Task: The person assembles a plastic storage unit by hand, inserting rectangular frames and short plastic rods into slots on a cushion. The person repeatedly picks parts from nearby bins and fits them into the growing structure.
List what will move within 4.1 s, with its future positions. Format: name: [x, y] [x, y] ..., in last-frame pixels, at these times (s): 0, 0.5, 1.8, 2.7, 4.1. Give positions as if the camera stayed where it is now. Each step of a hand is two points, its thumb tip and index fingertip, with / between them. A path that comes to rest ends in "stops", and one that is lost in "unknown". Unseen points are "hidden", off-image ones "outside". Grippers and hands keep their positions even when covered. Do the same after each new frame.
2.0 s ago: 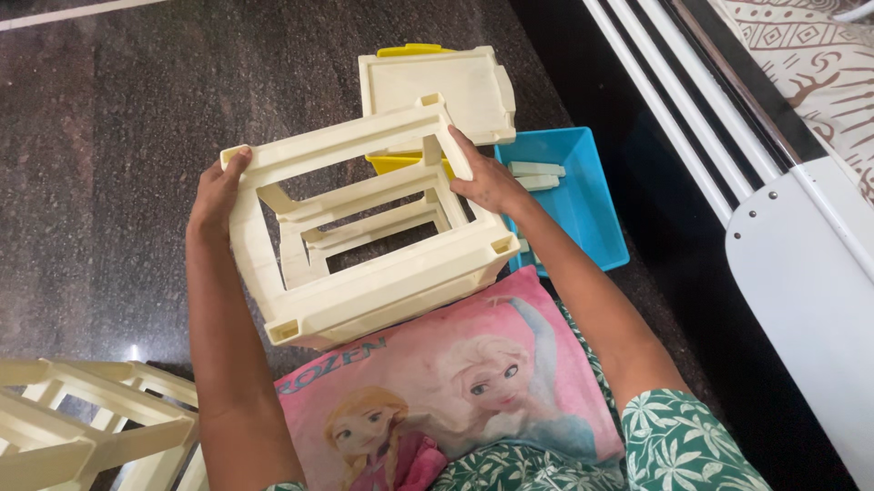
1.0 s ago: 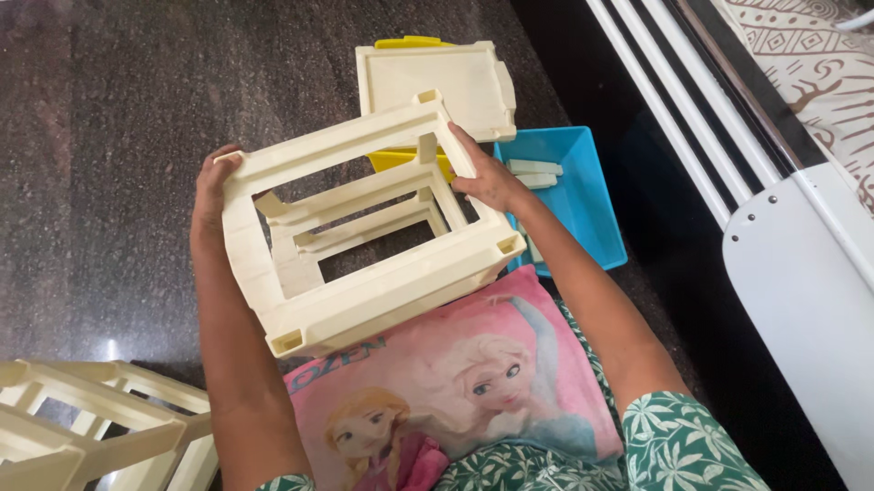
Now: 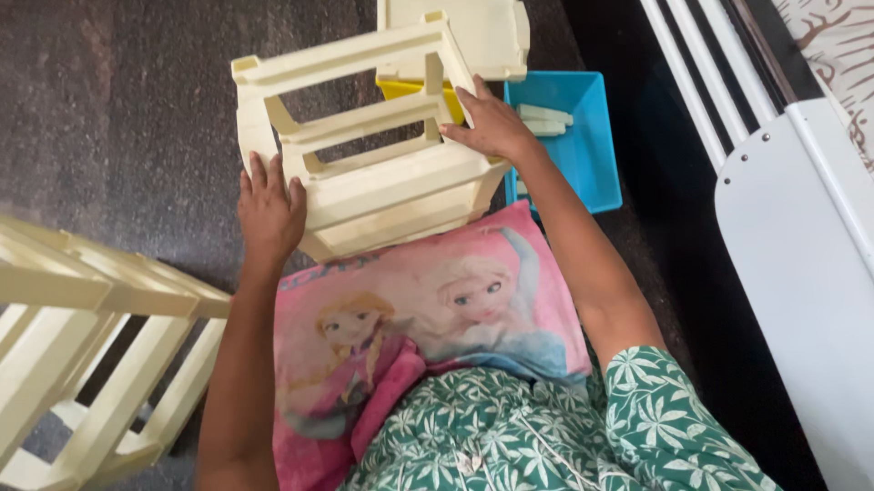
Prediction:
cream plastic rack frame: [369, 139] [367, 160] [369, 149] [372, 155] [375, 158]
right hand: [446, 131]/[463, 85] [451, 137]/[458, 109] [451, 133]/[462, 96] [456, 128]/[464, 93] [461, 127]/[471, 113]

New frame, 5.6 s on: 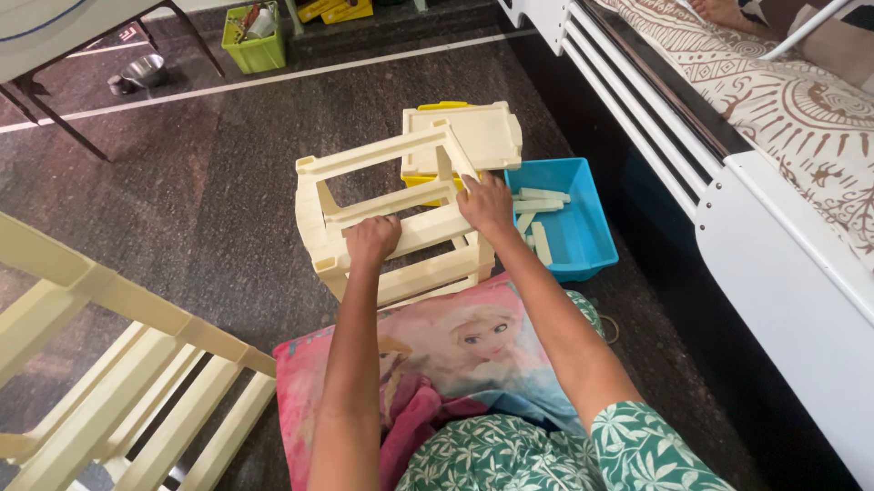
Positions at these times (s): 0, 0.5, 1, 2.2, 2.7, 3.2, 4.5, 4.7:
right hand: [462, 191]/[465, 173] [416, 204]/[427, 212] stops

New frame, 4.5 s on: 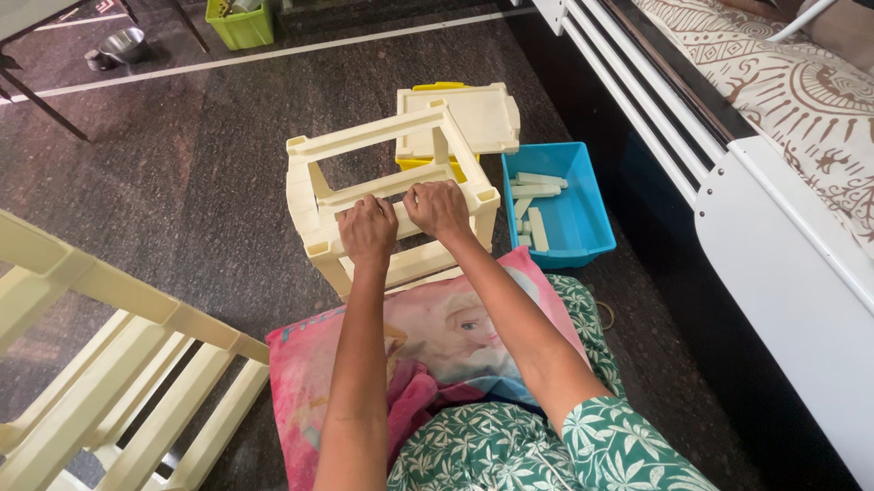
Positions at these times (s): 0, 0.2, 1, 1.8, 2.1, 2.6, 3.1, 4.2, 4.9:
cream plastic rod: [535, 191] [535, 191] [535, 191] [535, 191] [535, 191] [535, 191] [535, 191] [555, 202] [556, 203]
cream plastic rod: [538, 229] [538, 229] [538, 229] [538, 229] [538, 229] [536, 240] hidden hidden [566, 265]
left hand: [381, 198]/[376, 209] [382, 197]/[376, 212] [380, 195]/[374, 211] [389, 238]/[371, 217] [417, 220]/[403, 197] [414, 197]/[405, 198] stops
right hand: [410, 191]/[418, 201] [410, 190]/[419, 202] [406, 188]/[416, 198] [529, 174]/[532, 164] [537, 241]/[547, 234] [539, 239]/[547, 234] [518, 210]/[516, 195] [519, 235]/[535, 210] [532, 235]/[538, 216]

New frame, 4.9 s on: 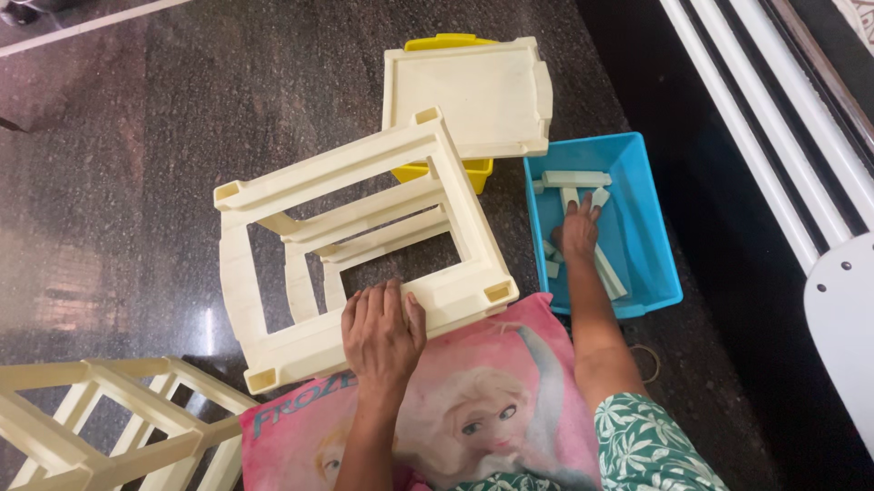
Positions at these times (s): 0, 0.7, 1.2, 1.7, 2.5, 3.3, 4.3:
cream plastic rod: [597, 203] [599, 201] [596, 203] [650, 186] [491, 457] [465, 478] [499, 281]
cream plastic rod: [569, 203] [570, 202] [565, 199] [623, 152] [470, 379] [383, 386] [342, 303]
cream plastic rod: [606, 271] [606, 271] [580, 270] [575, 230] [420, 382] [363, 357] [319, 326]
left hand: [407, 293]/[394, 278] [406, 294]/[393, 281] [408, 291]/[394, 281] [409, 290]/[392, 268] [437, 381]/[443, 358] [412, 383]/[392, 350] [357, 299]/[346, 277]
right hand: [562, 230]/[571, 205] [573, 220]/[573, 196] [573, 225]/[570, 193] [611, 199]/[635, 152] [489, 398]/[487, 364] [496, 377]/[505, 348] [520, 209]/[523, 198]

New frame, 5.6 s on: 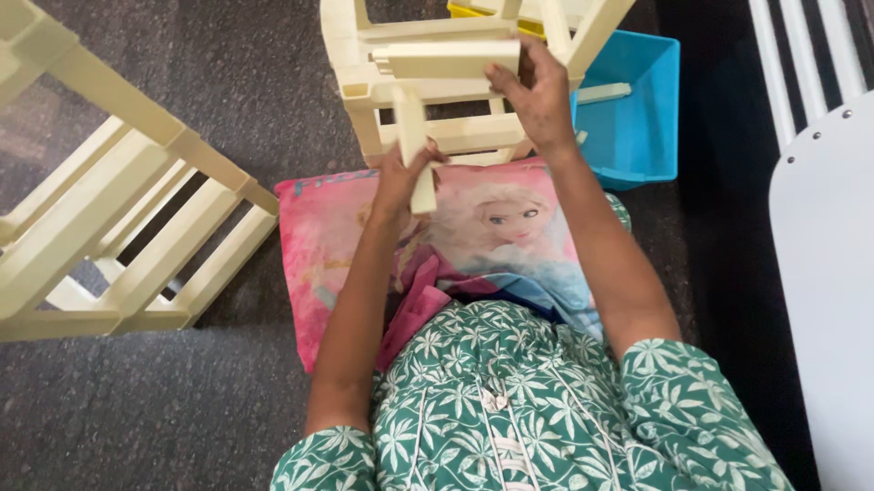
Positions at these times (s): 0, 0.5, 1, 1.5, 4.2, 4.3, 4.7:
cream plastic rod: [448, 59] [370, 58] [353, 50] [334, 45] stops
cream plastic rod: [415, 150] [431, 196] [436, 196] [422, 171] hidden hidden hidden
left hand: [434, 146]/[432, 143] [443, 189]/[448, 182] [447, 188]/[453, 180] [423, 160]/[434, 151] [491, 159]/[504, 116] [490, 157]/[501, 113] [482, 128]/[491, 79]
right hand: [486, 72]/[493, 46] [389, 43]/[376, 18] [345, 29]/[324, 15] [422, 106]/[400, 77] unknown

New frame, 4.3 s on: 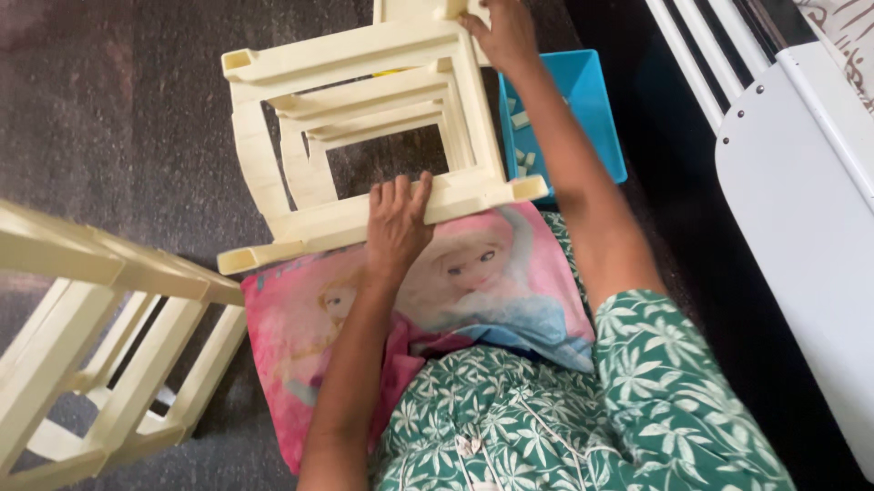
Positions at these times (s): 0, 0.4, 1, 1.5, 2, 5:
cream plastic rack frame: [369, 147] [364, 132] [362, 100] [358, 101] [361, 128] [376, 129]
cream plastic rod: [524, 119] [524, 119] [524, 119] [555, 131] [638, 55] [226, 37]
left hand: [428, 212]/[425, 171] [413, 187]/[406, 143] [403, 167]/[392, 127] [403, 167]/[389, 127] [380, 189]/[347, 136] [390, 193]/[359, 144]

